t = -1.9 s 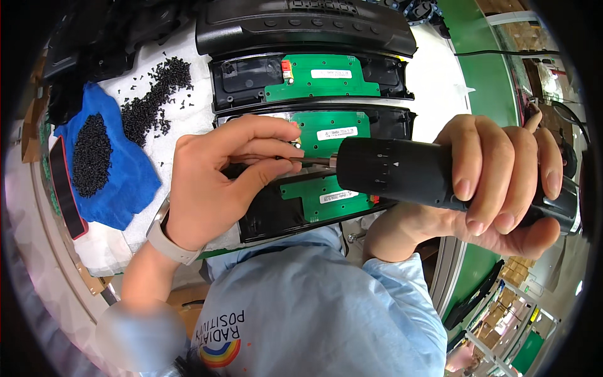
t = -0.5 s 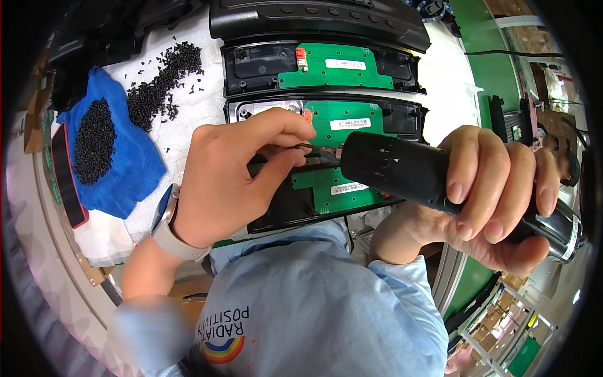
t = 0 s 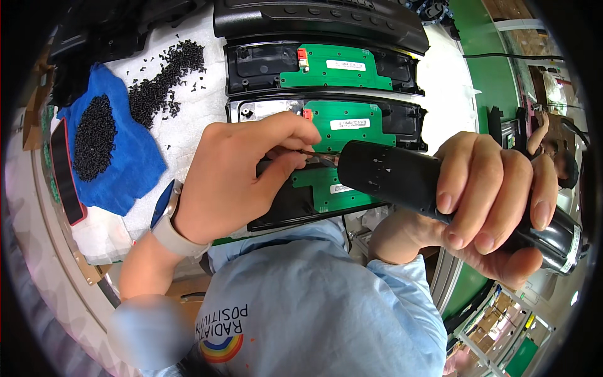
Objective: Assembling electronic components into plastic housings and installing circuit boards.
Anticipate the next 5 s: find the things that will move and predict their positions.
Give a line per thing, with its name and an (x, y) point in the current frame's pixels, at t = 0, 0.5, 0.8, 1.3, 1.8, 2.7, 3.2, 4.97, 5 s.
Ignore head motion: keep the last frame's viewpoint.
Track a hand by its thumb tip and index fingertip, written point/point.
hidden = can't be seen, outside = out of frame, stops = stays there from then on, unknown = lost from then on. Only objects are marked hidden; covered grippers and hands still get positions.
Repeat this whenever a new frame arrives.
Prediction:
black electric screwdriver: (448, 191) (456, 178) (486, 186) (488, 185) (485, 190) (466, 165) (468, 156) (500, 156) (501, 158)
left hand: (292, 153)/(307, 136) (282, 155)/(309, 132) (290, 153)/(307, 133) (293, 141)/(300, 130) (293, 146)/(303, 132) (290, 119)/(302, 115) (290, 132)/(300, 116) (197, 78)/(175, 50) (182, 78)/(161, 55)
right hand: (515, 288)/(541, 221) (541, 244)/(546, 184) (545, 251)/(551, 195) (528, 245)/(534, 179) (504, 256)/(520, 185) (553, 256)/(562, 179) (559, 224)/(558, 161) (549, 193)/(540, 134) (546, 192)/(537, 133)

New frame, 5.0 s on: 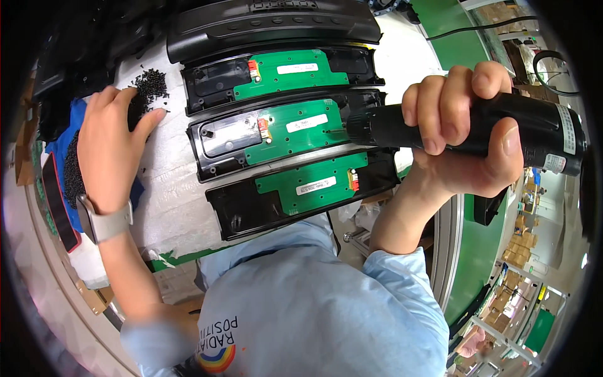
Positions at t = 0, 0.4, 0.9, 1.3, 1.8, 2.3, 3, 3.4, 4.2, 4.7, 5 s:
black electric screwdriver: (455, 126) (458, 126) (432, 137) (414, 153) (431, 138) (404, 125) (361, 207) (420, 125) (417, 119) (461, 133) (462, 130)
left hand: (150, 106)/(129, 88) (143, 95)/(135, 93) (239, 129)/(241, 114) (250, 137)/(247, 128) (251, 166)/(256, 156) (228, 119)/(229, 114) (230, 111)/(244, 106) (240, 123)/(249, 108) (253, 158)/(257, 136) (140, 110)/(128, 104) (136, 96)/(125, 103)
right hand: (518, 152)/(491, 88) (520, 157)/(489, 85) (536, 225)/(530, 118) (541, 291)/(551, 155) (562, 165)/(535, 85) (545, 154)/(483, 49) (218, 250)/(240, 157) (563, 173)/(520, 63) (538, 131)/(505, 76) (495, 129)/(470, 74) (494, 133)/(457, 79)

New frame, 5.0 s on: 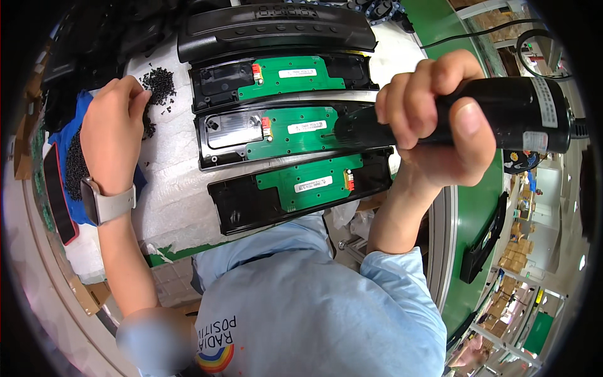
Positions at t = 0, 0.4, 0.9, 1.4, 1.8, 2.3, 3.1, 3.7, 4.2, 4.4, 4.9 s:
black electric screwdriver: (448, 117) (454, 114) (455, 116) (445, 129) (434, 124) (446, 163) (422, 115) (443, 108) (426, 131) (427, 122) (475, 132)
left hand: (143, 92)/(132, 98) (136, 80)/(126, 88) (240, 130)/(242, 119) (248, 144)/(250, 130) (257, 159)/(266, 143) (271, 167)/(278, 156) (281, 139)/(271, 124) (281, 134)/(280, 131) (268, 145)/(273, 137) (263, 149)/(265, 137) (143, 111)/(134, 104)
right hand: (477, 116)/(441, 73) (416, 104)/(407, 70) (550, 153)/(534, 87) (552, 179)/(542, 114) (543, 148)/(521, 96) (490, 220)/(453, 124) (510, 131)/(482, 84) (527, 127)/(513, 95) (528, 146)/(503, 103) (519, 121)/(512, 87) (505, 129)/(482, 87)

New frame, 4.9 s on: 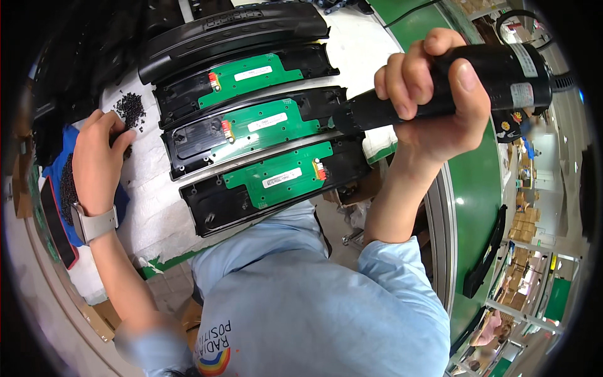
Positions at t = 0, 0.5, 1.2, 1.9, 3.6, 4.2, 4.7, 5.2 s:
black electric screwdriver: (438, 89) (438, 81) (438, 87) (420, 88) (369, 113) (389, 112) (387, 104) (404, 110)
left hand: (124, 134)/(115, 128) (111, 117)/(104, 123) (138, 101)/(149, 104) (191, 121)/(201, 124) (232, 160)/(237, 133) (260, 181)/(266, 174) (268, 180)/(270, 172) (249, 166)/(252, 154)
right hand: (473, 78)/(433, 38) (447, 63)/(408, 32) (409, 85)/(383, 53) (506, 93)/(464, 33) (519, 121)/(418, 18) (472, 114)/(405, 52) (445, 90)/(348, 38) (521, 121)/(489, 72)

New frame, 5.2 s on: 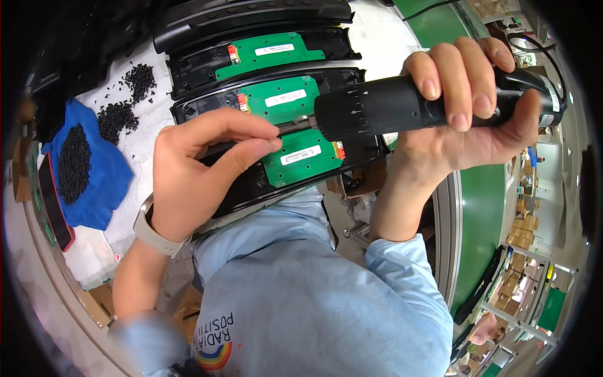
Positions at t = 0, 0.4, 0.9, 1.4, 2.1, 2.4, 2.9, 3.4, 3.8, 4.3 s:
black electric screwdriver: (435, 101) (430, 105) (439, 109) (463, 125) (463, 101) (443, 93) (415, 91) (432, 106) (422, 108) (425, 103)
left hand: (265, 145)/(270, 133) (264, 150)/(262, 136) (239, 118)/(231, 79) (129, 94)/(120, 98) (150, 75)/(150, 76) (222, 110)/(218, 92) (235, 125)/(225, 106) (241, 131)/(240, 109) (253, 132)/(254, 120) (249, 117)/(255, 124)
right hand: (545, 128)/(521, 76) (534, 124)/(500, 69) (533, 118)/(494, 63) (505, 133)/(459, 66) (473, 114)/(425, 54) (548, 113)/(518, 48) (544, 121)/(510, 51) (538, 119)/(491, 48) (458, 149)/(390, 68) (441, 114)/(359, 28)

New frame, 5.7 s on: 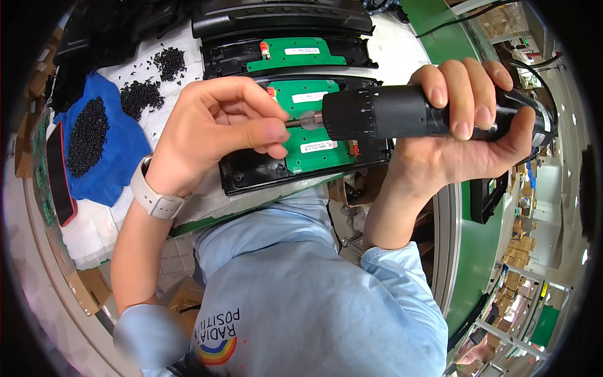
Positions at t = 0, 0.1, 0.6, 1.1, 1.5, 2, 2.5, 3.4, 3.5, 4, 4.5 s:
black electric screwdriver: (435, 112) (437, 113) (425, 89) (393, 43) (376, 29) (441, 58) (432, 63) (425, 148) (427, 152) (420, 162) (443, 112)
left hand: (280, 122)/(276, 117) (276, 116)/(275, 113) (258, 114)/(266, 84) (158, 90)/(153, 85) (167, 66)/(159, 71) (233, 72)/(240, 64) (243, 81)/(247, 73) (277, 111)/(276, 107) (288, 115)/(288, 110) (293, 115)/(298, 100) (294, 124)/(298, 115)
right hand: (537, 136)/(515, 91) (539, 149)/(520, 99) (528, 85)/(475, 26) (342, 51)/(298, 27) (255, 86)/(268, 54) (553, 106)/(528, 31) (539, 114)/(514, 36) (481, 180)/(416, 83) (476, 185)/(414, 86) (403, 208)/(396, 118) (534, 126)/(525, 85)

